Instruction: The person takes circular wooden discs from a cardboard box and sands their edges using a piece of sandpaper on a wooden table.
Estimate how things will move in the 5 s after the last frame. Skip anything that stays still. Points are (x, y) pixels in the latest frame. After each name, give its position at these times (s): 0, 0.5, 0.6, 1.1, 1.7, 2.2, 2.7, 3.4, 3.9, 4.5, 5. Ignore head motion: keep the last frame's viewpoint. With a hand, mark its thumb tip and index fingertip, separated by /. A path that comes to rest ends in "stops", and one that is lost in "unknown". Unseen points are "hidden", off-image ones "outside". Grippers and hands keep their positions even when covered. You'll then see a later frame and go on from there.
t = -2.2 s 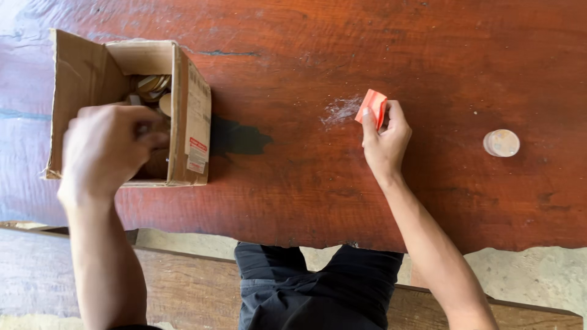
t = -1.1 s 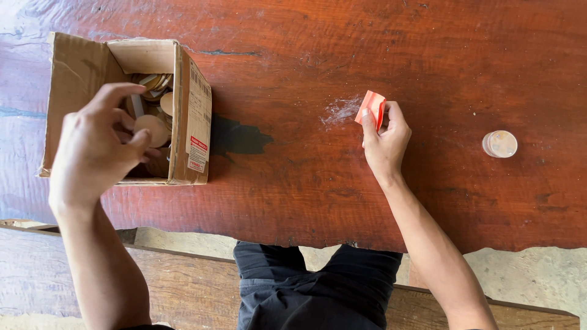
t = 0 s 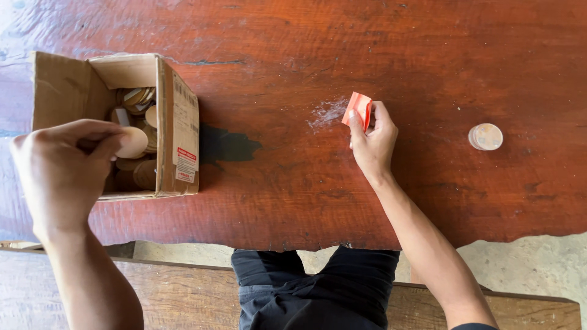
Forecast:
folded orange sandpaper: (359, 110) (366, 111) (366, 111) (368, 113) (356, 115) (356, 115) (348, 118) (351, 115) (354, 115) (339, 123) (352, 116)
round wooden disc: (129, 142) (224, 107) (283, 103) (328, 109) (331, 110) stops
left hand: (127, 132)/(118, 126) (202, 104)/(197, 109) (271, 106)/(266, 104) (323, 112)/(319, 113) (327, 115)/(323, 117) stops
right hand: (353, 112)/(361, 124) (359, 115)/(366, 122) (359, 115)/(363, 120) (362, 110)/(361, 116) (348, 116)/(349, 128) (347, 115)/(347, 126) (339, 119)/(340, 128) (342, 119)/(341, 125) (346, 117)/(344, 124) (332, 122)/(332, 129) (344, 118)/(345, 126)

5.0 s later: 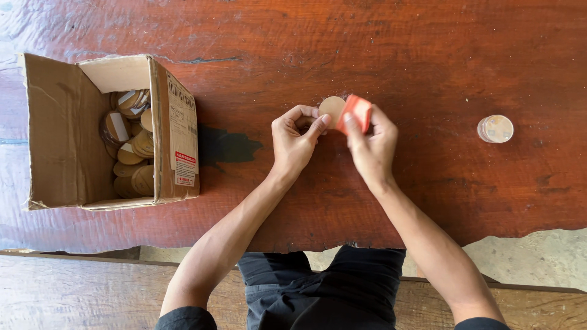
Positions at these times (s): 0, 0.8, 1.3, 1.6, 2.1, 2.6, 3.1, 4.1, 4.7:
right hand: (347, 115)/(349, 123) (342, 115)/(346, 124) (351, 109)/(356, 122) (339, 116)/(348, 130) (346, 109)/(354, 125) (350, 110)/(357, 126) (352, 108)/(360, 124) (340, 114)/(354, 131) (355, 107)/(366, 124)

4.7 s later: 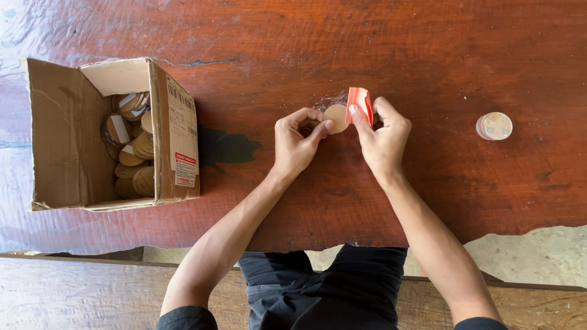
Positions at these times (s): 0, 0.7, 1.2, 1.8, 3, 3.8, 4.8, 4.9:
folded orange sandpaper: (360, 105) (349, 109) (359, 104) (345, 111) (355, 106) (357, 104) (339, 116) (338, 115)
round wooden disc: (336, 118) (333, 118) (337, 119) (334, 123) (338, 122) (339, 123) (335, 131) (335, 131)
right hand: (353, 107)/(364, 123) (343, 112)/(356, 127) (353, 107)/(363, 124) (342, 112)/(353, 126) (349, 106)/(361, 121) (350, 105)/(363, 119) (336, 115)/(350, 127) (334, 116)/(350, 127)

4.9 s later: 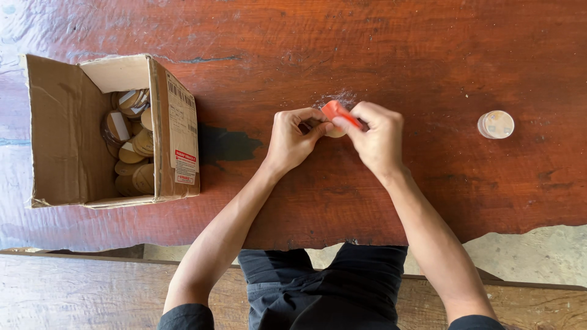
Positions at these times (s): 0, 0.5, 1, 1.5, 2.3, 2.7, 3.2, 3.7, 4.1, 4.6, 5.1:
folded orange sandpaper: (339, 113) (348, 112) (347, 113) (338, 120) (364, 100) (359, 101) (358, 103) (356, 106) (368, 104) (352, 107) (353, 107)
round wooden disc: (336, 129) (336, 129) (334, 129) (330, 131) (329, 107) (500, 132) (501, 124) (502, 130) stops
left hand: (335, 124)/(333, 124) (329, 128)/(329, 127) (329, 129)/(328, 128) (325, 128)/(325, 125) (323, 111)/(321, 107) (479, 126)/(498, 120) (493, 116)/(495, 118) (490, 118)/(487, 114) (339, 121)/(343, 106) (138, 162)/(147, 142) (132, 149)/(136, 123)
right hand: (335, 113)/(351, 125) (340, 114)/(356, 123) (342, 115)/(356, 125) (335, 118)/(348, 129) (358, 101)/(367, 112) (353, 102)/(363, 115) (356, 105)/(365, 119) (355, 108)/(365, 121) (373, 100)/(376, 116) (351, 107)/(367, 128) (351, 106)/(368, 128)

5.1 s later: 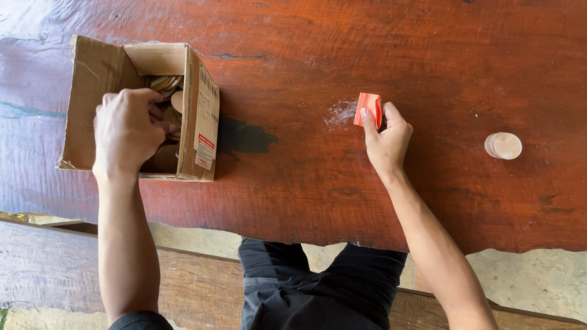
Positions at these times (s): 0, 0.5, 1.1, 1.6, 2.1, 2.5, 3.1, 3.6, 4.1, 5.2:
folded orange sandpaper: (369, 109) (368, 109) (368, 108) (368, 109) (369, 109) (372, 107) (392, 107) (375, 114) stops
round wooden disc: hidden hidden (153, 101) (144, 90) (163, 100) (153, 83) (359, 105) (353, 108) stops
left hand: (160, 125)/(166, 101) (154, 111)/(161, 91) (132, 93)/(137, 77) (126, 92)/(131, 73) (154, 107)/(157, 99) (155, 87)/(135, 71) (354, 110)/(345, 101) (349, 114)/(342, 110) stops
right hand: (367, 108)/(382, 130) (367, 110)/(381, 130) (367, 109)/(381, 130) (367, 109)/(381, 130) (368, 109)/(381, 130) (370, 107)/(384, 128) (390, 105)/(389, 107) (374, 113)/(374, 117) (366, 117)/(365, 121) (365, 114)/(365, 131)

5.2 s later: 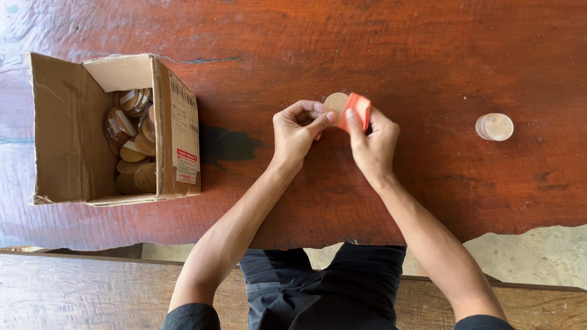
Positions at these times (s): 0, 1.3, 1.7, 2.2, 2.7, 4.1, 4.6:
folded orange sandpaper: (356, 111) (361, 110) (359, 109) (367, 106) (363, 109) (351, 113) (346, 117)

